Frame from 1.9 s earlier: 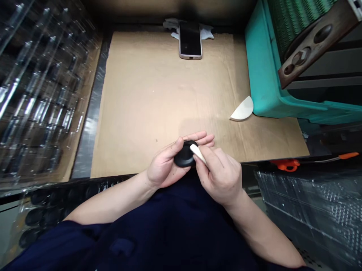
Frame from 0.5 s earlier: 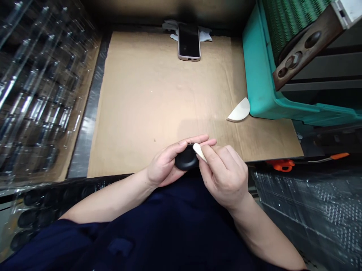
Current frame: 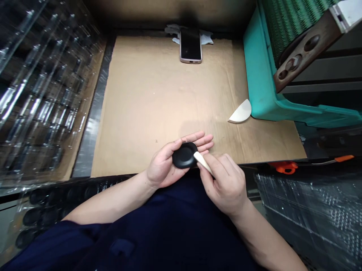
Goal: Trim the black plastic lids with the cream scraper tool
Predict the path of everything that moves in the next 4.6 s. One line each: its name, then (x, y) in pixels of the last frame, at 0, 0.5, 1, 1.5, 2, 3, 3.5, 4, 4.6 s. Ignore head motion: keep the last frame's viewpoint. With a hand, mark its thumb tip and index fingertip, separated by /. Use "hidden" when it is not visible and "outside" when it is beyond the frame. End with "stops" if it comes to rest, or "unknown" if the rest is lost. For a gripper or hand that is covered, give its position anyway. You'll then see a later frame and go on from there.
black oval plastic lid: (185, 155) (186, 156) (185, 154) (181, 149) (181, 148) (186, 153) stops
cream half-round scraper tool: (204, 163) (220, 161) (205, 159) (188, 169) (189, 167) (181, 165) (185, 160) (174, 175) (185, 165)
left hand: (182, 137)/(204, 133) (183, 140)/(206, 133) (182, 137)/(204, 132) (175, 132)/(193, 135) (175, 131)/(191, 135) (167, 130)/(200, 143) (167, 131)/(201, 145) (166, 128)/(198, 145) (169, 130)/(200, 146)
right hand: (203, 163)/(201, 155) (214, 161)/(215, 153) (203, 164)/(200, 156) (192, 170)/(188, 162) (190, 171)/(186, 162) (183, 167)/(179, 158) (186, 164)/(182, 155) (179, 178)/(173, 173) (187, 169)/(183, 161)

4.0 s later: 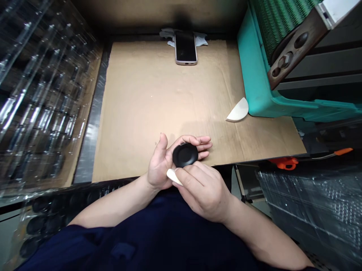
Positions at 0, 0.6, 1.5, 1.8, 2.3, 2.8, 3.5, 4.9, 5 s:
cream half-round scraper tool: (175, 177) (185, 166) (180, 175) (192, 171) (197, 162) (200, 163) (220, 163) (181, 168) (185, 167)
left hand: (165, 131)/(197, 146) (168, 133)/(199, 147) (170, 131)/(198, 148) (170, 133)/(203, 148) (184, 142)/(208, 141) (185, 142)/(209, 141) (173, 135)/(208, 141) (166, 133)/(199, 145) (167, 134)/(197, 144)
right hand: (180, 180)/(174, 174) (188, 170)/(183, 162) (185, 179)/(178, 172) (193, 173)/(189, 166) (199, 164)/(196, 161) (201, 165)/(199, 164) (213, 164)/(214, 154) (183, 171)/(181, 160) (185, 171)/(182, 161)

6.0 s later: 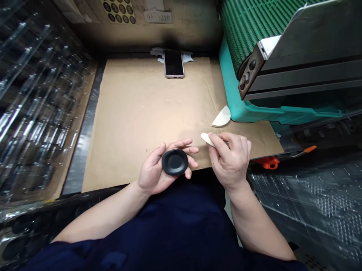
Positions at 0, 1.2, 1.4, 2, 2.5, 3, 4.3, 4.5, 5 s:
black oval plastic lid: (175, 162) (186, 171) (185, 166) (120, 127) (118, 127) hidden hidden (111, 110) (111, 110)
cream half-round scraper tool: (208, 139) (205, 144) (204, 144) (205, 144) (204, 145) (205, 144) (207, 143) (213, 149) (207, 163)
black oval plastic lid: hidden hidden hidden outside outside outside (200, 117) (186, 134) (177, 156)
left hand: (166, 142)/(190, 142) (190, 181)/(186, 137) (194, 185)/(175, 143) (120, 116)/(123, 118) (129, 129)/(130, 118) unknown
right hand: (212, 143)/(209, 136) (205, 147)/(205, 139) (205, 147)/(205, 139) (207, 147)/(205, 140) (209, 147)/(205, 141) (208, 147)/(204, 142) (210, 148)/(208, 141) (216, 151)/(213, 143) (199, 168)/(199, 159)

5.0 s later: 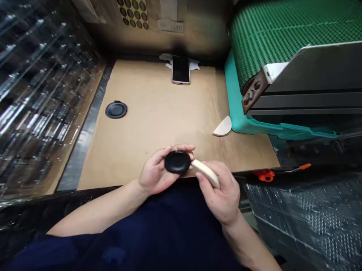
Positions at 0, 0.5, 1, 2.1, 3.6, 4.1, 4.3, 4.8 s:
cream half-round scraper tool: (206, 172) (187, 165) (184, 169) (165, 186) (172, 169) (174, 178) (189, 169) (189, 162)
left hand: (172, 147)/(192, 149) (174, 153)/(195, 148) (170, 155)/(191, 151) (159, 141)/(184, 157) (159, 143)/(185, 158) (169, 150)/(181, 153) (170, 148)/(183, 151) (177, 152)/(194, 150)
right hand: (198, 176)/(199, 167) (185, 168)/(184, 163) (180, 170)/(181, 169) (168, 187)/(169, 188) (170, 174)/(172, 174) (176, 178)/(176, 178) (185, 172)/(185, 171) (187, 163)/(187, 158)

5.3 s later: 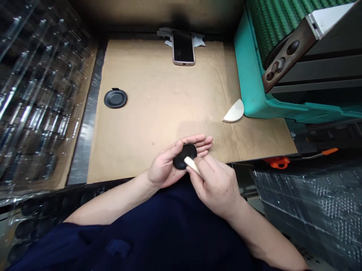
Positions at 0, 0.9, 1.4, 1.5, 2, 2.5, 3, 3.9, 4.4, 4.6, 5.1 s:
cream half-round scraper tool: (192, 166) (185, 165) (180, 167) (183, 165) (184, 162) (187, 181) (177, 178) (179, 177) (173, 183) (181, 173) (173, 184)
left hand: (183, 138)/(204, 138) (176, 133)/(195, 142) (171, 133)/(199, 148) (170, 133)/(199, 148) (170, 132)/(200, 147) (162, 129)/(195, 141) (159, 128)/(193, 142) (162, 129)/(196, 144) (163, 130)/(197, 145) (163, 130)/(197, 145) (168, 132)/(196, 143)
right hand: (192, 166)/(192, 166) (183, 171)/(183, 168) (181, 167)/(182, 164) (182, 166)/(183, 164) (182, 166)/(184, 164) (186, 188)/(190, 184) (179, 187)/(161, 176) (181, 189)/(163, 177) (178, 191)/(162, 178) (178, 190)/(163, 175) (179, 191)/(162, 181)

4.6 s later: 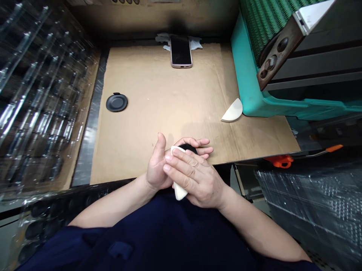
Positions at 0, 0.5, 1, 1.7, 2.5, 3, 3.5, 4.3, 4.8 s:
cream half-round scraper tool: (179, 173) (172, 184) (187, 185) (195, 169) (195, 167) (195, 166) (195, 169) (232, 186) (207, 178)
left hand: (161, 131)/(194, 146) (165, 133)/(193, 144) (176, 137)/(197, 135) (179, 140)/(202, 138) (183, 145)/(203, 139) (185, 145)/(205, 142) (181, 141)/(203, 140) (173, 137)/(205, 139) (181, 144)/(205, 140)
right hand: (177, 190)/(161, 176) (178, 192)/(160, 181) (193, 188)/(177, 176) (200, 178)/(185, 164) (200, 176)/(185, 162) (200, 175)/(184, 162) (201, 177)/(184, 164) (223, 193)/(224, 168) (205, 178)/(195, 166)

